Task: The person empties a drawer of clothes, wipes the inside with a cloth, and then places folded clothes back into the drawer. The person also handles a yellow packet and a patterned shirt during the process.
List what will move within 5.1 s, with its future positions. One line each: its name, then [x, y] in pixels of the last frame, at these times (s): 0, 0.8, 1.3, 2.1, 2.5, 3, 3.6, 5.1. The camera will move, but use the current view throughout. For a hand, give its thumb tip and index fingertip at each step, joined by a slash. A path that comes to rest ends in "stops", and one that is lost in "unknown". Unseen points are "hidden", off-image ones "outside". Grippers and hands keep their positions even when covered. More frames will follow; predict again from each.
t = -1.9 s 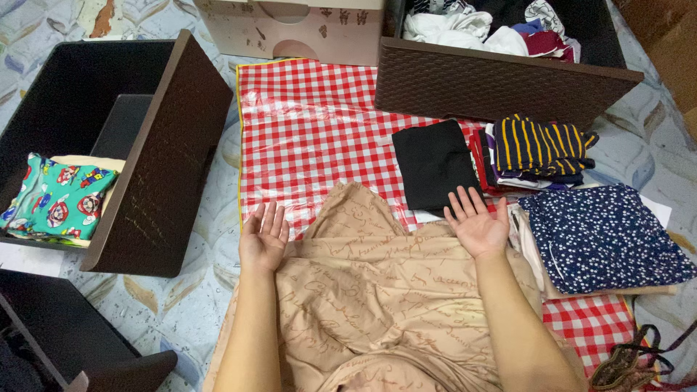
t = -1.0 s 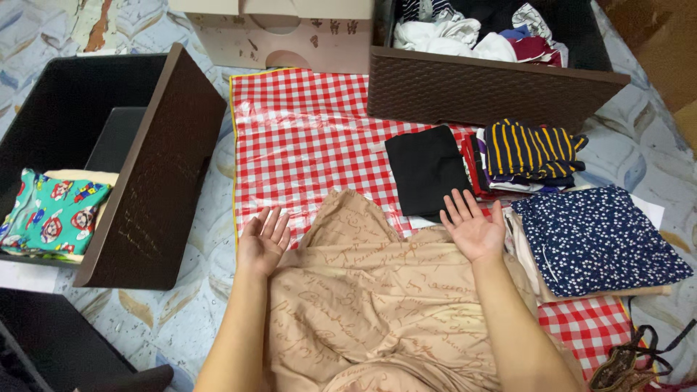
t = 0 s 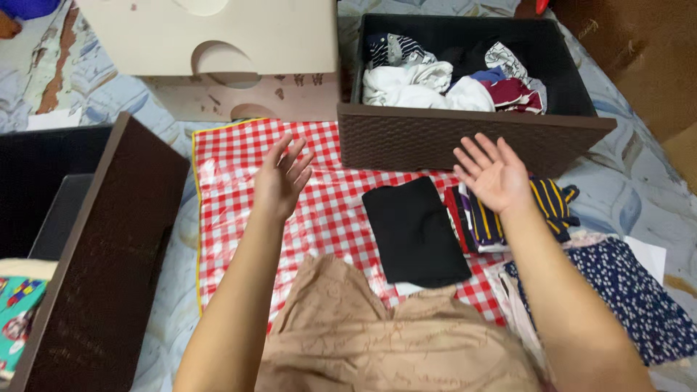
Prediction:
brown woven-front drawer: [468, 96] [466, 87] [469, 87] [459, 83] stops
bundle of white clothes: [414, 85] [414, 85] [400, 95] [404, 110] [403, 89] [339, 38] [167, 170] [238, 174]
left hand: [276, 147]/[288, 136] [364, 104]/[358, 98] [362, 83]/[355, 75] [357, 83]/[346, 90] [358, 68]/[345, 68] [324, 57]/[351, 67] [112, 184]/[175, 181] [345, 87]/[341, 75]
right hand: [502, 138]/[476, 134] [421, 101]/[418, 83] [409, 121]/[416, 77] [417, 126]/[414, 111] [423, 106]/[424, 100] [377, 45]/[368, 37] [208, 181]/[190, 190] [421, 94]/[419, 85]

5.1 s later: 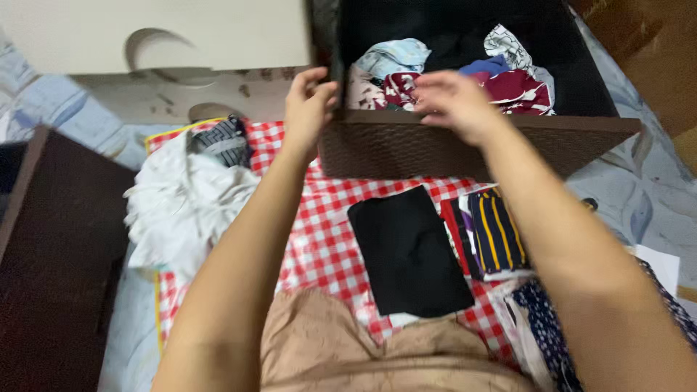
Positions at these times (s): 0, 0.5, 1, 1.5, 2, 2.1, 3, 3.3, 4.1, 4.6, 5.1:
brown woven-front drawer: [468, 87] [468, 87] [468, 87] [468, 87] [468, 87] [468, 87] [468, 87] [468, 87] [468, 87] [468, 87] [459, 75]
maroon printed and blue clothes bundle: [506, 90] [506, 90] [506, 90] [506, 90] [506, 90] [506, 90] [449, 99] [429, 55] [111, 111] [187, 164] [187, 164]
left hand: [331, 88]/[324, 73] [381, 65]/[373, 60] [355, 59]/[342, 56] [362, 59]/[348, 54] [371, 66]/[359, 53] [373, 69]/[360, 54] [378, 66]/[360, 42] [384, 54]/[360, 39] outside/[31, 62] [244, 105]/[215, 68] [356, 138]/[357, 106]
right hand: [424, 94]/[420, 83] [454, 101]/[440, 62] [496, 13]/[491, 19] unknown

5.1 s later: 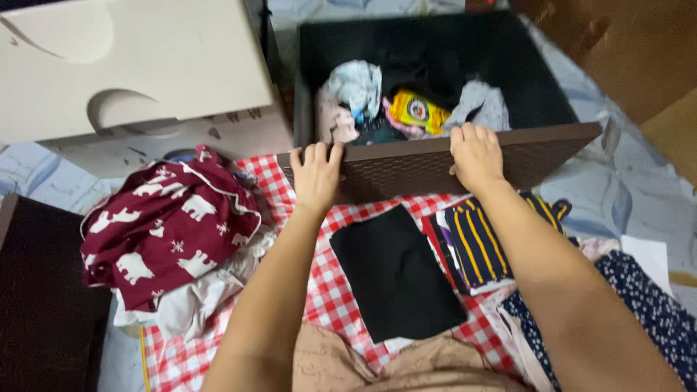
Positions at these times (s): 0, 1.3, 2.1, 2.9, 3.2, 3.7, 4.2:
brown woven-front drawer: [436, 109] [429, 97] [427, 98] [431, 107] [432, 109] [423, 115] [422, 104]
bundle of black, pale blue and pink clothes: [381, 85] [388, 73] [335, 108] [313, 100] [69, 97] [169, 241] [169, 241]
green shirt and gray patterned shirt bunch: [479, 107] [479, 107] [479, 107] [479, 107] [479, 107] [479, 107] [465, 124]
left hand: [341, 176]/[338, 146] [340, 200]/[338, 197] [342, 204]/[344, 196] [340, 199]/[342, 184] [341, 201]/[341, 187] [343, 199]/[341, 188] [330, 174]/[330, 177]
right hand: [453, 173]/[454, 141] [388, 137]/[407, 123] [318, 103]/[324, 38] [313, 52]/[333, 48] [157, 88]/[177, 99] [258, 134]/[257, 111] [471, 172]/[465, 163]

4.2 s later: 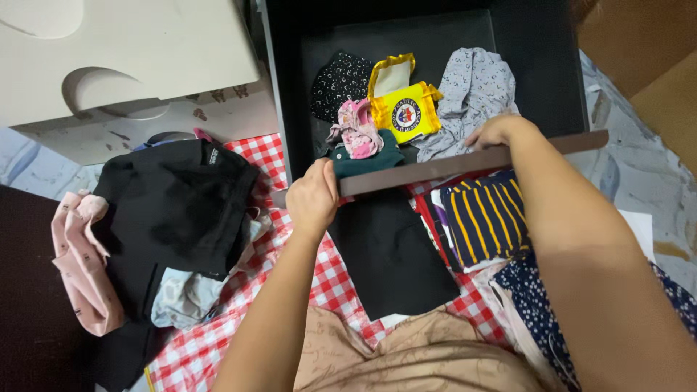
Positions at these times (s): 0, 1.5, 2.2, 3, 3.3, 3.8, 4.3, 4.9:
brown woven-front drawer: [430, 87] [430, 89] [466, 68] [441, 91] [447, 97] [438, 91] [434, 96] [440, 100]
green shirt and gray patterned shirt bunch: [470, 103] [486, 59] outside [167, 211] stops
small black patterned cloth: [341, 84] [341, 84] [341, 84] [341, 84] [341, 84] [348, 97] [371, 79] [124, 221]
small bright pink garment: [356, 127] [356, 127] [380, 116] [396, 109] [497, 99] [518, 87] stops
yellow packet with black lettering: [405, 111] [405, 111] [408, 123] [411, 135] [502, 126] [487, 134] stops
left hand: [330, 164]/[330, 167] [339, 163]/[331, 177] [340, 161]/[335, 171] [341, 161]/[337, 143] [309, 147]/[292, 123] [306, 150]/[292, 127] stops
right hand: [476, 154]/[469, 145] outside/[487, 1] [185, 91]/[197, 79] [403, 120]/[409, 110] [530, 68]/[552, 50] [370, 144]/[391, 90] [358, 49]/[378, 33] [410, 59]/[413, 50]

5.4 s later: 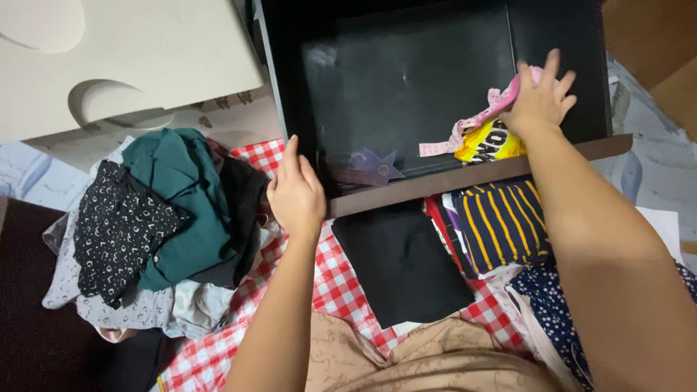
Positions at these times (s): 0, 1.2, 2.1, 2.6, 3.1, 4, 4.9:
brown woven-front drawer: [441, 96] [438, 79] [434, 99] [441, 100] [443, 90] [424, 89] [426, 95]
small bright pink garment: [501, 103] [473, 116] [475, 107] [479, 89] [235, 1] [27, 286] [27, 286]
yellow packet with black lettering: [490, 143] [490, 143] [490, 143] [490, 143] [490, 143] [470, 144] [354, 159]
left hand: [303, 158]/[291, 138] [307, 161]/[289, 140] [318, 159]/[276, 119] [299, 151]/[268, 101] [300, 158]/[271, 112] [295, 166]/[263, 124] [297, 165]/[273, 139]
right hand: [503, 122]/[527, 75] [503, 112]/[513, 107] [490, 127]/[505, 120] [507, 86]/[524, 66] outside [470, 146]/[502, 122] [358, 164]/[358, 152]

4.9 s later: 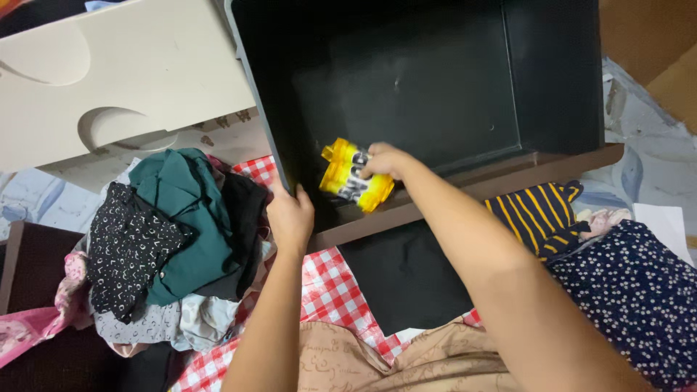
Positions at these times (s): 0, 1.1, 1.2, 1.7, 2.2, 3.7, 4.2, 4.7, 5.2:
brown woven-front drawer: [425, 109] [437, 107] [439, 108] [293, 230] outside outside hidden hidden hidden
yellow packet with black lettering: [355, 175] [561, 101] [571, 98] [528, 59] [196, 188] outside outside outside outside
translucent purple star trophy: hidden [517, 85] [527, 64] [450, 19] [124, 188] outside outside outside outside
left hand: [299, 183]/[274, 159] [302, 186]/[293, 172] [298, 182]/[290, 169] [117, 246]/[100, 226] outside outside outside outside outside/[258, 378]
right hand: [361, 177]/[361, 164] [563, 111]/[571, 108] [575, 102]/[583, 96] [532, 64]/[540, 47] [222, 156]/[232, 145] outside outside outside outside

